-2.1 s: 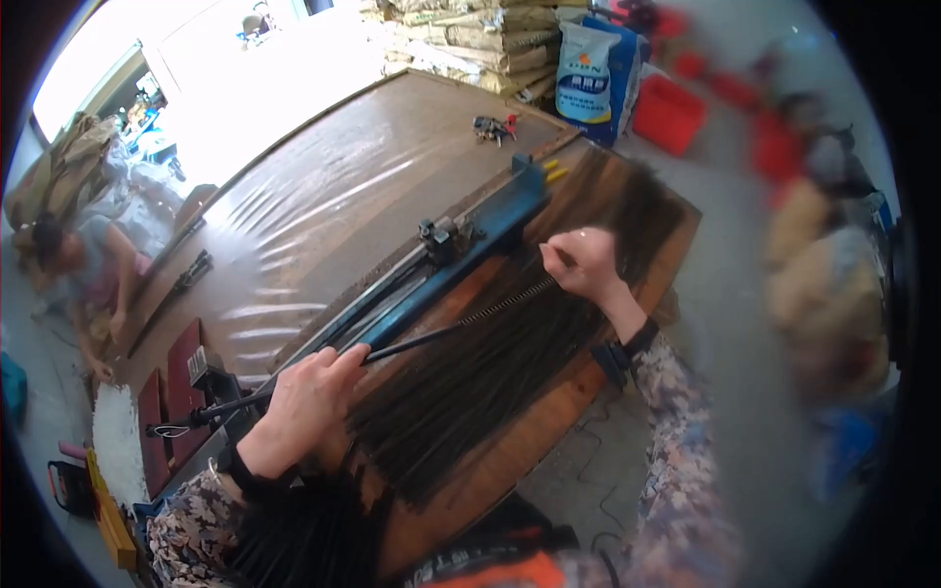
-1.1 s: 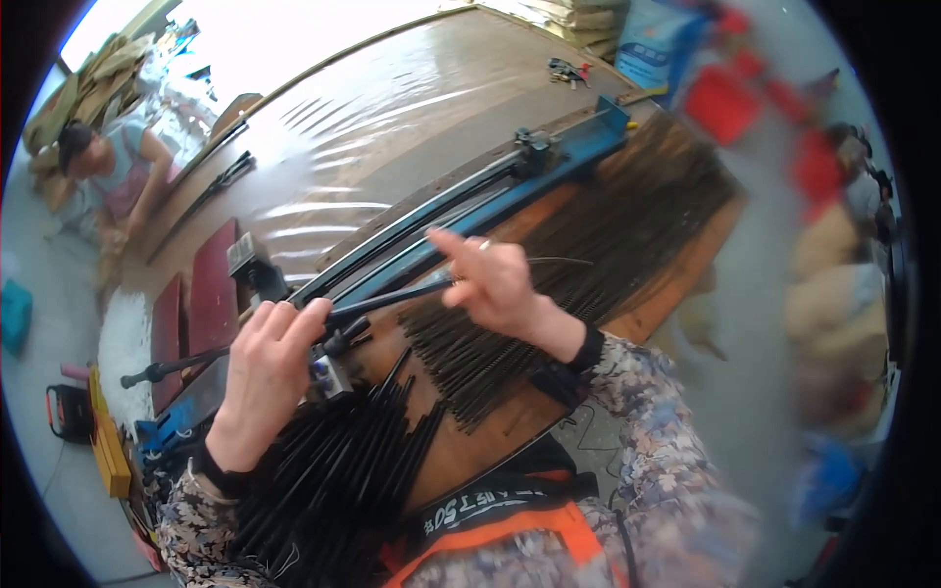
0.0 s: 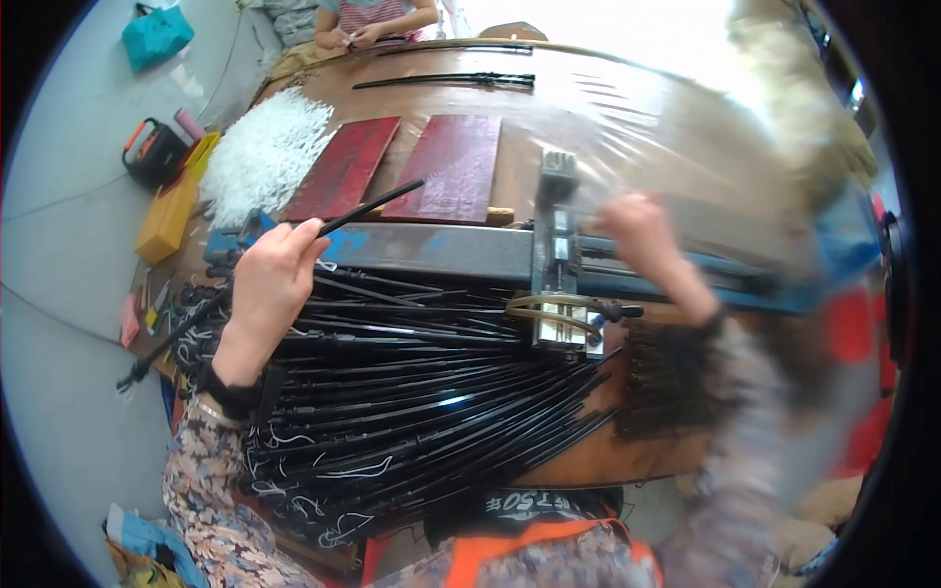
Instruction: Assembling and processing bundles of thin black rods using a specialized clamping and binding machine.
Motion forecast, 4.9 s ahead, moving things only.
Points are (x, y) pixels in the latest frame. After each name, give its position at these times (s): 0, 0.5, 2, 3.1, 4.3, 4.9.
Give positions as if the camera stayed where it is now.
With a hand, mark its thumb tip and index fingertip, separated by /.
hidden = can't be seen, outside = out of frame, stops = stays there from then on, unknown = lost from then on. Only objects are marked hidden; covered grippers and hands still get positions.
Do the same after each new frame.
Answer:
black umbrella shaft rod: (265, 268) (400, 222) (390, 174) (457, 80) stops
black umbrella shaft rod: hidden hidden hidden (525, 425) (685, 249) (676, 272)
long thin coil spring: hidden hidden hidden (709, 377) (745, 331) (764, 346)
left hand: (322, 242)/(318, 224) (507, 235)/(494, 232) (472, 199)/(472, 193) (549, 426)/(578, 395) (686, 268)/(706, 259) (689, 301)/(704, 292)
right hand: (610, 221)/(607, 223) (728, 263)/(731, 267) (650, 478)/(631, 409) (656, 372)/(643, 367) (726, 332)/(747, 305) (791, 338)/(803, 332)

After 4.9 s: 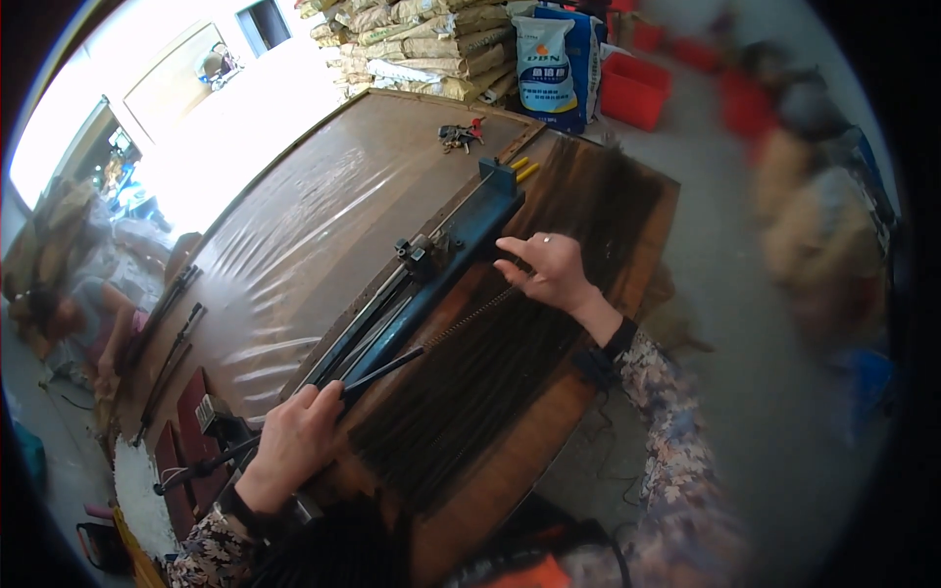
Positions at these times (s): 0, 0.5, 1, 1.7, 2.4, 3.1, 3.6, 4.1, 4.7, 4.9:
black umbrella shaft rod: (291, 422) (295, 437) (261, 469) (162, 514) (211, 574) (236, 488) (236, 491) (237, 494) (198, 477) (200, 472)
long thin coil spring: (485, 307) (476, 331) (429, 377) (178, 388) (166, 412) hidden hidden hidden hidden hidden
machine's sliding metal carriage: (422, 256) (422, 256) (422, 256) (422, 256) (422, 256) (473, 232) (477, 229) (334, 381) (434, 263) (434, 263)
left hand: (337, 413)/(338, 393) (341, 436)/(342, 411) (293, 470)/(293, 450) (149, 539)/(142, 532) (183, 565)/(173, 557) (243, 475)/(239, 472) (254, 459)/(253, 468) (247, 464)/(243, 470) (219, 471)/(213, 472) (206, 480)/(201, 476)
right hand: (508, 257)/(512, 237) (482, 298)/(473, 287) (394, 404)/(389, 385) (321, 397)/(313, 392) (263, 468)/(264, 459) (444, 249)/(439, 248) (451, 251)/(444, 245) (376, 423)/(348, 414) (464, 486)/(386, 443) (475, 473)/(420, 463)

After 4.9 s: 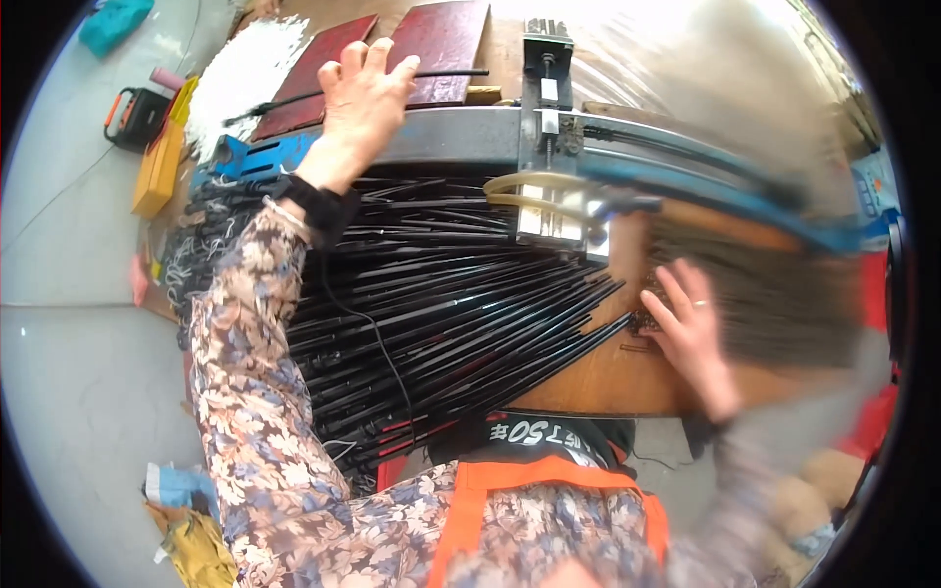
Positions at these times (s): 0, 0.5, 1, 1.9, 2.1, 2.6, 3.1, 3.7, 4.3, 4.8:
black umbrella shaft rod: (353, 85) outside stops
black umbrella shaft rod: hidden hidden (474, 384) (579, 134) (664, 149) (643, 157) (632, 163) (673, 217) (586, 458) (479, 528)
long thin coil spring: hidden hidden hidden (744, 275) (779, 293) (778, 281) (773, 295) (788, 320) (815, 257) (801, 232)
left hand: (411, 87)/(408, 78) (527, 331)/(513, 322) (568, 353)/(571, 334) (647, 216)/(675, 201) (693, 197)/(724, 187) (678, 193)/(713, 186) (661, 206)/(707, 201) (674, 234)/(733, 230) (597, 442)/(616, 426) (517, 491)/(522, 484)
right hand: (647, 339)/(646, 290) (650, 292)/(646, 278) (661, 318)/(646, 308) (736, 280)/(758, 251) (753, 273)/(782, 238) (812, 264)/(821, 263) (807, 294)/(817, 291) (770, 300)/(790, 280) (708, 307)/(701, 300) (692, 316)/(689, 310)

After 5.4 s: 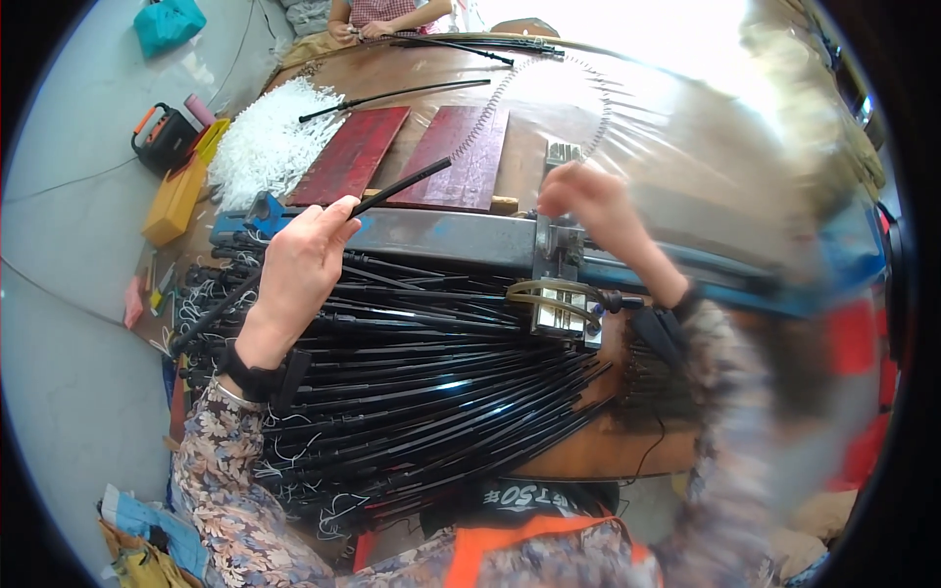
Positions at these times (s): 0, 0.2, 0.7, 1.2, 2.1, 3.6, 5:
black umbrella shaft rod: (301, 245) (261, 253) (252, 220) (367, 192) (458, 192) (518, 58) (518, 58)
black umbrella shaft rod: hidden hidden hidden hidden hidden (480, 445) (633, 291)
long thin coil spring: (551, 57) (514, 55) hidden hidden hidden hidden hidden
machine's sliding metal carriage: (697, 190) (704, 202) (719, 234) (751, 262) hidden hidden hidden
left hand: (353, 225)/(354, 200) (324, 230)/(324, 206) (352, 207)/(354, 193) (515, 212)/(503, 210) (532, 218)/(519, 219) (547, 422)/(557, 399) (648, 311)/(680, 300)
right hand: (552, 188)/(545, 191) (532, 190)/(528, 190) (682, 224)/(680, 224) (740, 254)/(738, 250) (640, 318)/(637, 298) (648, 366)/(639, 364) (726, 370)/(735, 356)

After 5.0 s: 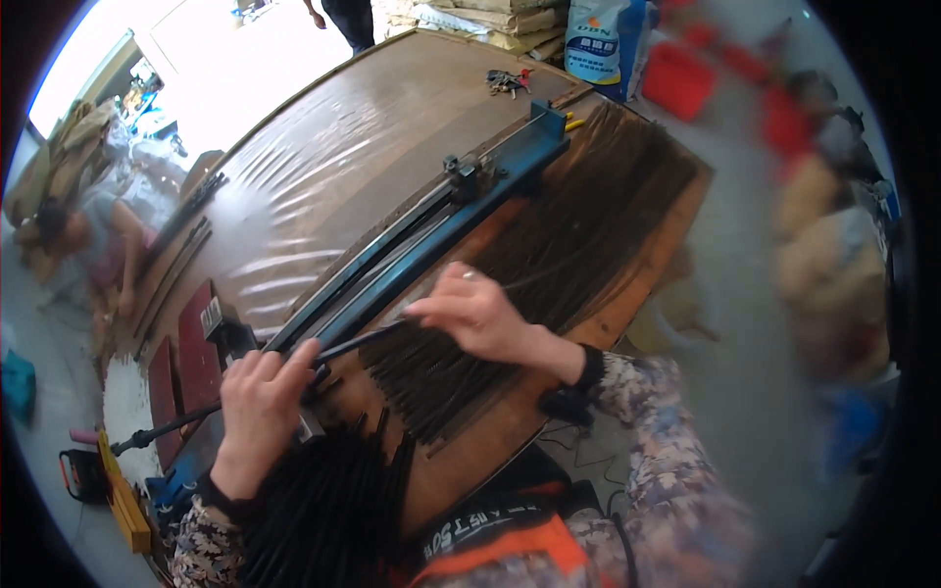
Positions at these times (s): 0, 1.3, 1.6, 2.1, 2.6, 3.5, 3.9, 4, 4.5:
black umbrella shaft rod: (265, 385) (153, 574) (153, 569) outside (161, 562) (209, 446) (211, 455) (212, 456) (168, 435)
long thin coil spring: (522, 282) (81, 289) (110, 333) (83, 305) hidden hidden hidden hidden hidden
machine's sliding metal carriage: (466, 176) (466, 176) (466, 176) (466, 176) (546, 153) (529, 173) (542, 162) stops
left hand: (302, 373)/(309, 343) (164, 542)/(148, 529) (162, 536)/(148, 523) (164, 555)/(147, 539) (186, 510)/(175, 496) (275, 392)/(267, 402) (272, 398)/(264, 411) (275, 401)/(266, 414) (202, 418)/(191, 409)
right hand: (427, 320)/(414, 308) (208, 348)/(212, 351) (248, 381)/(249, 372) (228, 395)/(231, 389) (465, 195)/(456, 197) (502, 236)/(466, 219) (474, 364)/(441, 342) (471, 377)/(440, 361) (586, 447)/(564, 441)

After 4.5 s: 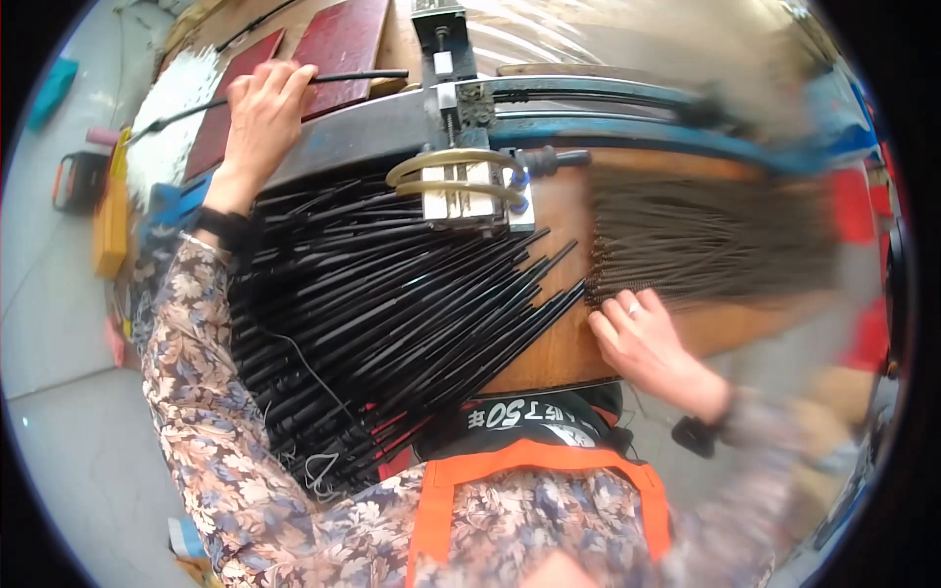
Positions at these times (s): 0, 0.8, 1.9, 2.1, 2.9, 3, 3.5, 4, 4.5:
black umbrella shaft rod: (265, 91) hidden hidden hidden outside stops
black umbrella shaft rod: hidden (430, 364) (509, 106) (544, 167) (443, 244) (273, 242) (155, 406) (221, 303) (389, 142)
long thin coil spring: hidden hidden (738, 227) (753, 252) (742, 230) (645, 141) outside outside hidden
machine's sliding metal carriage: (703, 112) (703, 112) (703, 112) (703, 112) (703, 112) (703, 112) (703, 112) (748, 138) (788, 167)
left hand: (315, 90)/(309, 78) (508, 329)/(513, 301) (595, 170)/(650, 150) (594, 189)/(643, 174) (506, 221)/(543, 199) (397, 169)/(407, 145) (181, 360)/(159, 335) (275, 246)/(260, 219) (583, 131)/(564, 125)
right hand: (609, 329)/(604, 308) (616, 219)/(605, 223) (733, 208)/(765, 184) (725, 219)/(746, 197) (700, 209)/(713, 176) (729, 184)/(736, 160) (640, 116)/(631, 121) (619, 122)/(608, 112) (790, 176)/(789, 169)

